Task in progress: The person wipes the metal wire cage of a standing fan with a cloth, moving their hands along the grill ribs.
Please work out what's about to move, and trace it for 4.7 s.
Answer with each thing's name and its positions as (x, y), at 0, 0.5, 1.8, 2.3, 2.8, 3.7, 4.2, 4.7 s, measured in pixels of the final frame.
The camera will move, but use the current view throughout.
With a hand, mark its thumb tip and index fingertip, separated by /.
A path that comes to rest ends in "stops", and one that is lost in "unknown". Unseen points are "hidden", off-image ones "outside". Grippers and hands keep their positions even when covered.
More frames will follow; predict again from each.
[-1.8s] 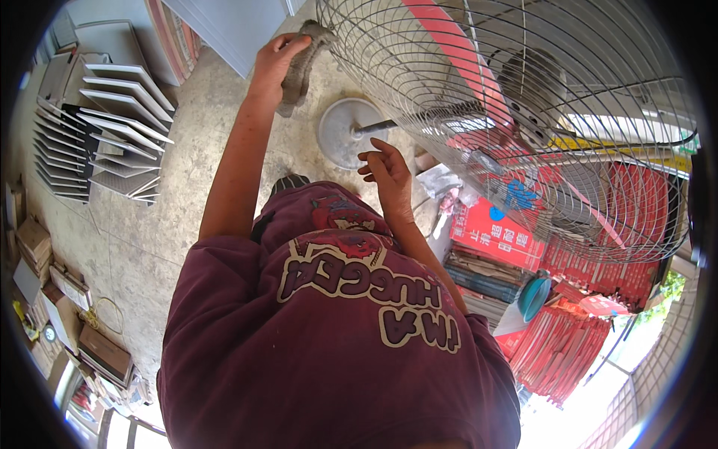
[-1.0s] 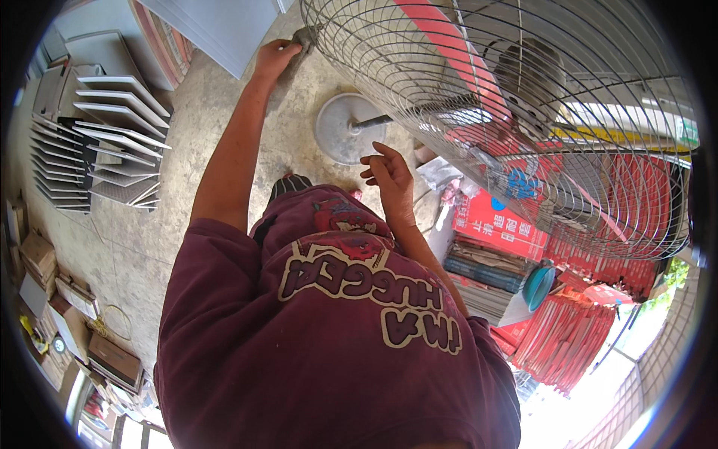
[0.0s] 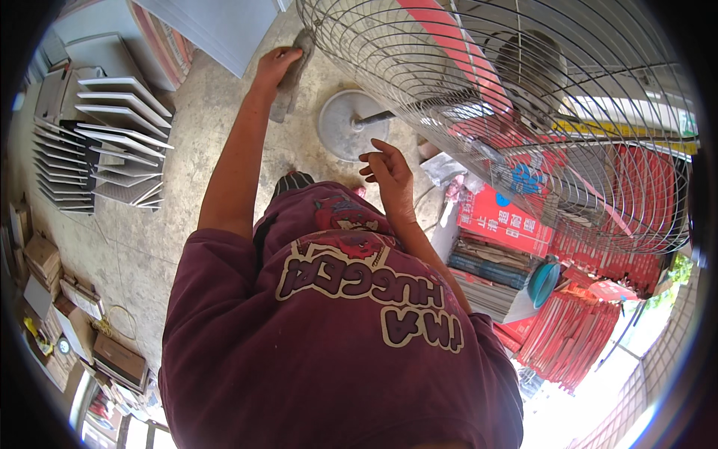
gray cleaning cloth: (293, 73) (273, 49) (299, 78) (301, 57) (317, 89) (319, 65) (334, 104) (334, 86)
left hand: (299, 50)/(296, 50) (280, 25)/(278, 23) (303, 55)/(302, 56) (299, 36)/(304, 29) (320, 66)/(322, 68) (313, 48)/(319, 42) (339, 84)/(339, 88) (338, 65)/(336, 65)

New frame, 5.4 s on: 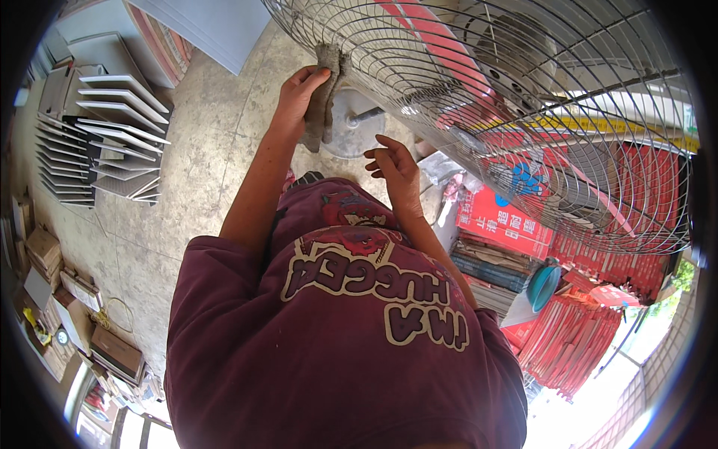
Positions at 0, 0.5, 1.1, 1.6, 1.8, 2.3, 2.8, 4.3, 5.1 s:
gray cleaning cloth: (323, 95) (333, 104) (341, 92) (374, 99) (376, 106) (375, 137) (409, 118) (440, 131) (397, 135)
left hand: (326, 71)/(329, 72) (336, 88)/(337, 92) (345, 74)/(346, 71) (369, 99)/(372, 88) (371, 102)/(377, 95) (379, 124)/(382, 125) (399, 127)/(405, 115) (429, 144)/(432, 122) (397, 131)/(390, 133)
right hand: (379, 154)/(378, 139) (379, 151)/(377, 137) (375, 137)/(380, 118) (364, 134)/(379, 114) (370, 131)/(376, 121) (384, 134)/(377, 135) (395, 140)/(406, 132) (427, 149)/(440, 134) (399, 141)/(393, 139)

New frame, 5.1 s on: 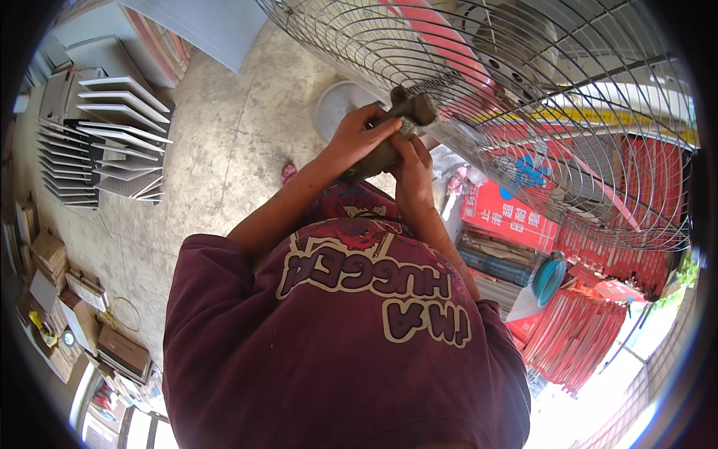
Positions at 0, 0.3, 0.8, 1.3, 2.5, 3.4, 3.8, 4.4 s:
gray cleaning cloth: (395, 128) (407, 119) (418, 114) (384, 129) (379, 114) (429, 87) (367, 106) (376, 90)
left hand: (396, 124)/(389, 127) (409, 122)/(407, 116) (415, 116)/(415, 108) (384, 115)/(386, 120) (379, 101)/(380, 103) (414, 106)/(413, 80) (373, 91)/(372, 88) (385, 83)/(381, 77)
right hand: (397, 134)/(392, 132) (407, 133)/(409, 124) (414, 128)/(419, 113) (392, 129)/(384, 125) (386, 115)/(377, 110) (411, 117)/(421, 93) (379, 105)/(371, 98) (387, 98)/(385, 83)

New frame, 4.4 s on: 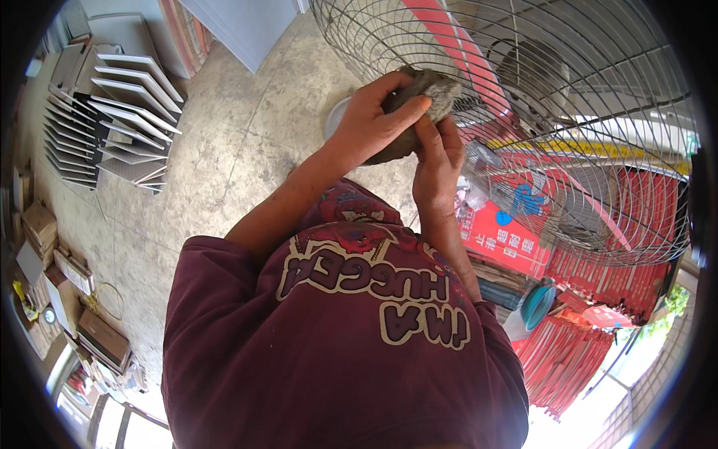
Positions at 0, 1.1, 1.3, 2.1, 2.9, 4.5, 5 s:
gray cleaning cloth: (415, 108) (379, 117) (384, 118) (399, 92) (364, 110) (353, 101) (393, 65)
left hand: (427, 103)/(420, 97) (380, 103)/(380, 107) (388, 101)/(387, 101) (404, 80)/(404, 78) (370, 89)/(369, 95) (359, 79)/(362, 82) (395, 67)/(394, 53)
right hand: (426, 116)/(422, 103) (389, 115)/(380, 111) (396, 112)/(387, 107) (412, 99)/(405, 90) (380, 104)/(368, 99) (370, 93)/(360, 91) (396, 84)/(396, 67)

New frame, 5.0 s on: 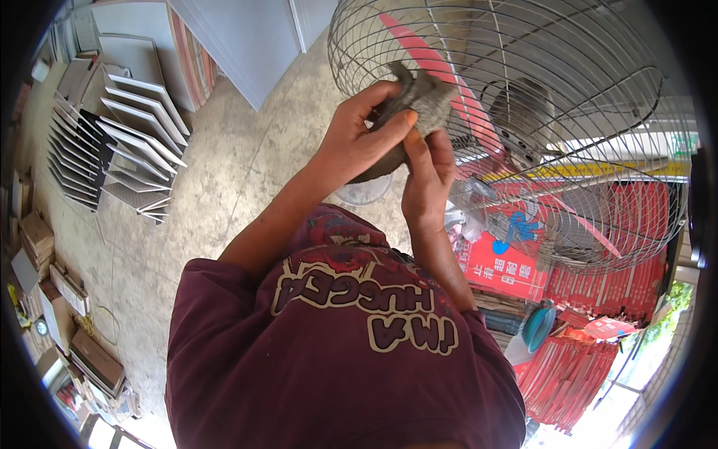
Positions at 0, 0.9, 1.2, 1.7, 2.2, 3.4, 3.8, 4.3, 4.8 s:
gray cleaning cloth: (406, 114) (384, 113) (403, 96) (369, 93) (330, 110) (322, 78) (309, 53) (359, 3) (309, 73)
left hand: (409, 117)/(407, 104) (378, 112)/(375, 110) (403, 104)/(399, 91) (372, 79)/(371, 81) (329, 90)/(331, 95) (325, 56)/(327, 60) (315, 33)/(308, 34) outside (313, 49)/(310, 50)
right hand: (409, 131)/(407, 116) (381, 128)/(387, 115) (402, 138)/(406, 120) (382, 153)/(376, 134) (376, 159)/(370, 142) (372, 172)/(361, 157) (372, 175)/(362, 160) unknown

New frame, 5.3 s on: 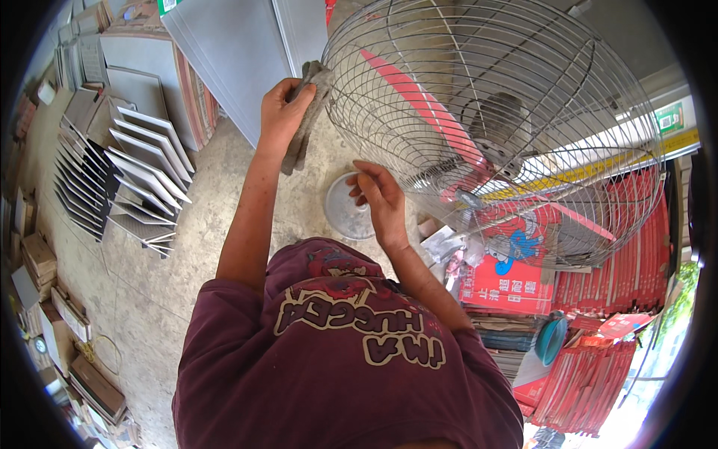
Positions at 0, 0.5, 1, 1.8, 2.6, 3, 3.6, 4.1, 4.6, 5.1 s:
gray cleaning cloth: (307, 112) (375, 64) (342, 122) (393, 111) (360, 154) (389, 150) (400, 159) (387, 187) (467, 176) (404, 188)
left hand: (312, 85)/(309, 88) (374, 49)/(372, 42) (343, 101)/(345, 102) (387, 111)/(385, 92) (359, 141)/(361, 141) (391, 151)/(392, 138) (396, 169)/(393, 157) (393, 184)/(388, 175) (451, 197)/(454, 168) (406, 192)/(404, 184)
right hand: (364, 177)/(357, 166) (369, 112)/(389, 68) (350, 141)/(360, 112) (386, 154)/(405, 119) (369, 160)/(374, 144) (398, 164)/(413, 147) (404, 174)/(419, 158) (400, 186)/(407, 174) (457, 200)/(483, 188) (415, 195)/(422, 184)

